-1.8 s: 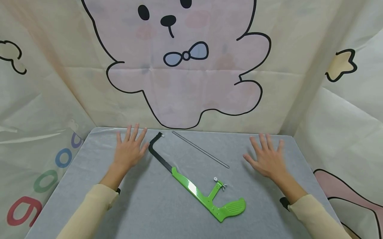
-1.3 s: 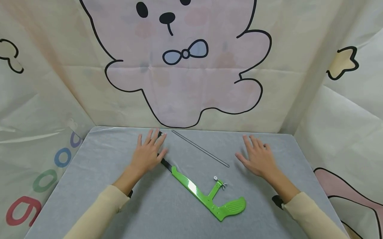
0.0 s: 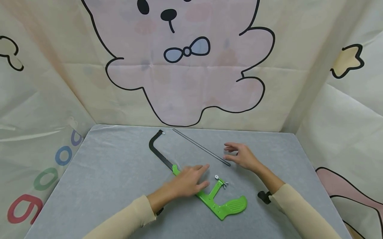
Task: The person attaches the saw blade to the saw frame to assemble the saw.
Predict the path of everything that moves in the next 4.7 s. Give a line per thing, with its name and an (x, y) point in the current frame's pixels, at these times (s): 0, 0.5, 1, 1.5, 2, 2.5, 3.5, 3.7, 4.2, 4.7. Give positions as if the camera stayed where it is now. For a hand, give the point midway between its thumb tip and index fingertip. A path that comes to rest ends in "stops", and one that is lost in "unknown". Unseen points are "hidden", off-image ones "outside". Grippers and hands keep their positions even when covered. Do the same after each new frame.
left hand: (212, 175) (216, 184) (218, 193) (219, 194) (216, 194) stops
right hand: (227, 152) (224, 155) (222, 157) (221, 157) (220, 158) (220, 158) (219, 158) stops

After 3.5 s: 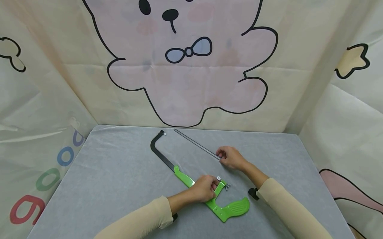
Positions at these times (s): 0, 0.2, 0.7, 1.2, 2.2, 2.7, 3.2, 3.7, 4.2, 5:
silver hacksaw blade: (202, 147) (202, 147) (202, 148) (202, 149) (200, 149) (196, 151) (193, 153) stops
right hand: (221, 159) (221, 158) (220, 157) (218, 158) (215, 159) (211, 162) (209, 163) stops

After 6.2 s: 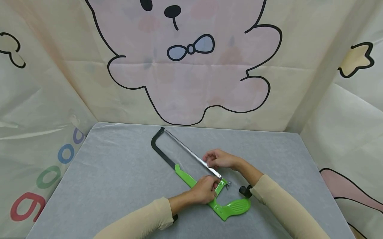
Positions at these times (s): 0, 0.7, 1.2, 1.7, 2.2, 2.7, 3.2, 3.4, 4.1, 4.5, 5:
right hand: (208, 164) (209, 165) (212, 161) (221, 172) (230, 184) (233, 187) (232, 189) (232, 187) (233, 186) (233, 191) (232, 187)

